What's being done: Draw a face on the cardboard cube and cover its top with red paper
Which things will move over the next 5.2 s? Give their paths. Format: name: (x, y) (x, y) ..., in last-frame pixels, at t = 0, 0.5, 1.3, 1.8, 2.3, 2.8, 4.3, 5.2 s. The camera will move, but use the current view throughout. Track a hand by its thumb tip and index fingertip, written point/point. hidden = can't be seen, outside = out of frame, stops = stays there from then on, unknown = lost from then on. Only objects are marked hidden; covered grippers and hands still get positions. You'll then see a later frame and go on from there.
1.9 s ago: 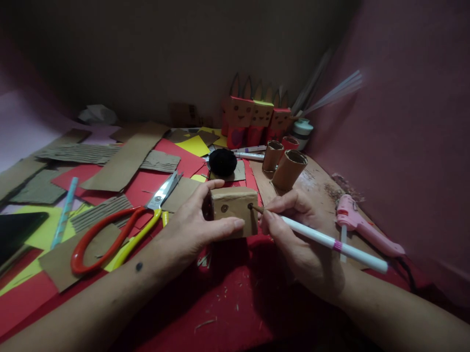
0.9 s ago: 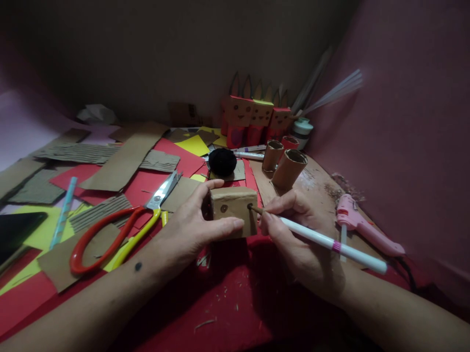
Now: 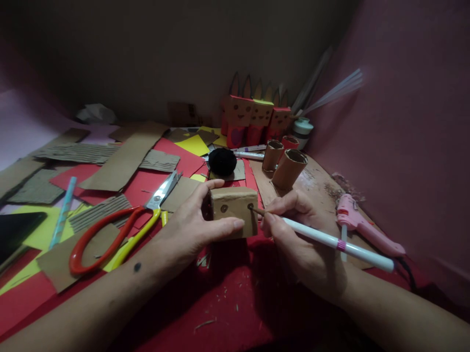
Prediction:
cardboard cube with drawn eyes: (234, 211) (234, 211) (234, 212) (234, 213) (233, 212) (228, 205) (217, 183) (208, 169)
white marker with magenta band: (323, 238) (324, 238) (325, 237) (322, 236) (327, 238) (330, 242) (358, 188) (332, 168)
left hand: (247, 215)/(228, 184) (248, 214)/(228, 184) (249, 216)/(228, 186) (249, 216)/(228, 185) (248, 216)/(228, 185) (244, 209)/(225, 182) (221, 180)/(219, 170) unknown
right hand: (268, 214)/(274, 221) (267, 212)/(275, 220) (268, 213)/(275, 221) (264, 213)/(271, 218) (270, 215)/(276, 220) (272, 215)/(278, 215) (291, 166)/(284, 162) (290, 144)/(289, 157)

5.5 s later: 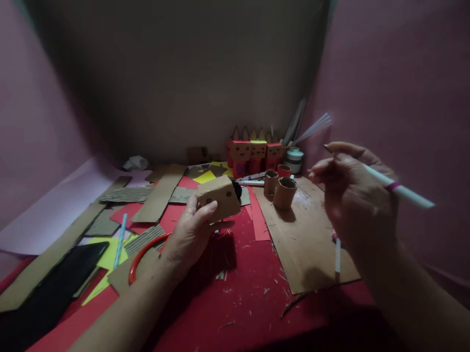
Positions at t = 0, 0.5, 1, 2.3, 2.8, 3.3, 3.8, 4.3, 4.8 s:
cardboard cube with drawn eyes: (219, 198) (232, 214) (235, 213) stops
white marker with magenta band: (379, 177) (291, 236) (290, 250) (282, 252) (282, 251) (284, 252) (286, 254) (282, 254) (281, 254)
left hand: (220, 201)/(216, 185) (233, 209)/(233, 203) (243, 223)/(234, 202) (245, 226)/(235, 203) (246, 228)/(234, 205) (247, 230)/(236, 205) stops
right hand: (324, 156)/(328, 154) (256, 216)/(249, 220) (256, 235)/(249, 220) (249, 236)/(253, 235) stops

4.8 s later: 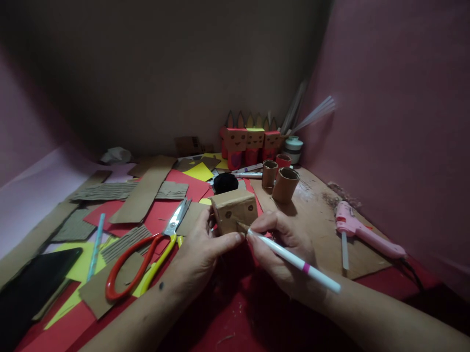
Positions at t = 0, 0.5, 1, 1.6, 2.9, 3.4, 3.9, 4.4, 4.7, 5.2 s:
white marker with magenta band: (289, 256) (290, 255) (293, 255) (298, 252) (302, 250) (302, 252) (300, 256) (300, 257) (297, 260) (291, 256)
right hand: (250, 238)/(256, 239) (251, 235)/(256, 237) (254, 231)/(259, 233) (258, 228)/(260, 232) (262, 226)/(264, 230) (261, 228)/(264, 231) (260, 230)/(263, 236) (259, 232)/(263, 238) (254, 235)/(260, 240) (250, 236)/(256, 239)

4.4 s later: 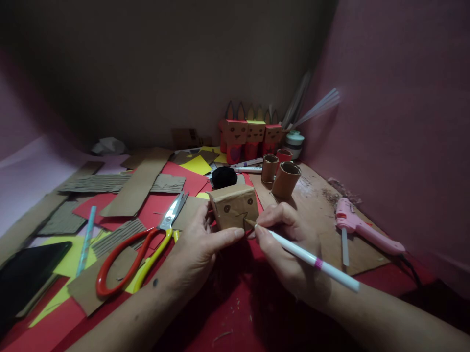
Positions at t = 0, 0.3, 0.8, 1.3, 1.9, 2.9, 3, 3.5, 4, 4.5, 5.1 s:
white marker with magenta band: (302, 254) (300, 257) (293, 253) (298, 254) (303, 252) (293, 251) (293, 251) (299, 251) (304, 250) (309, 247) (308, 245)
right hand: (260, 227)/(263, 233) (254, 231)/(260, 236) (250, 231)/(256, 234) (255, 230)/(261, 236) (260, 228)/(265, 235) (250, 231)/(257, 234) (251, 231)/(257, 234) (256, 229)/(261, 236) (261, 227)/(265, 235) (263, 225)/(267, 233) (262, 220)/(268, 228)

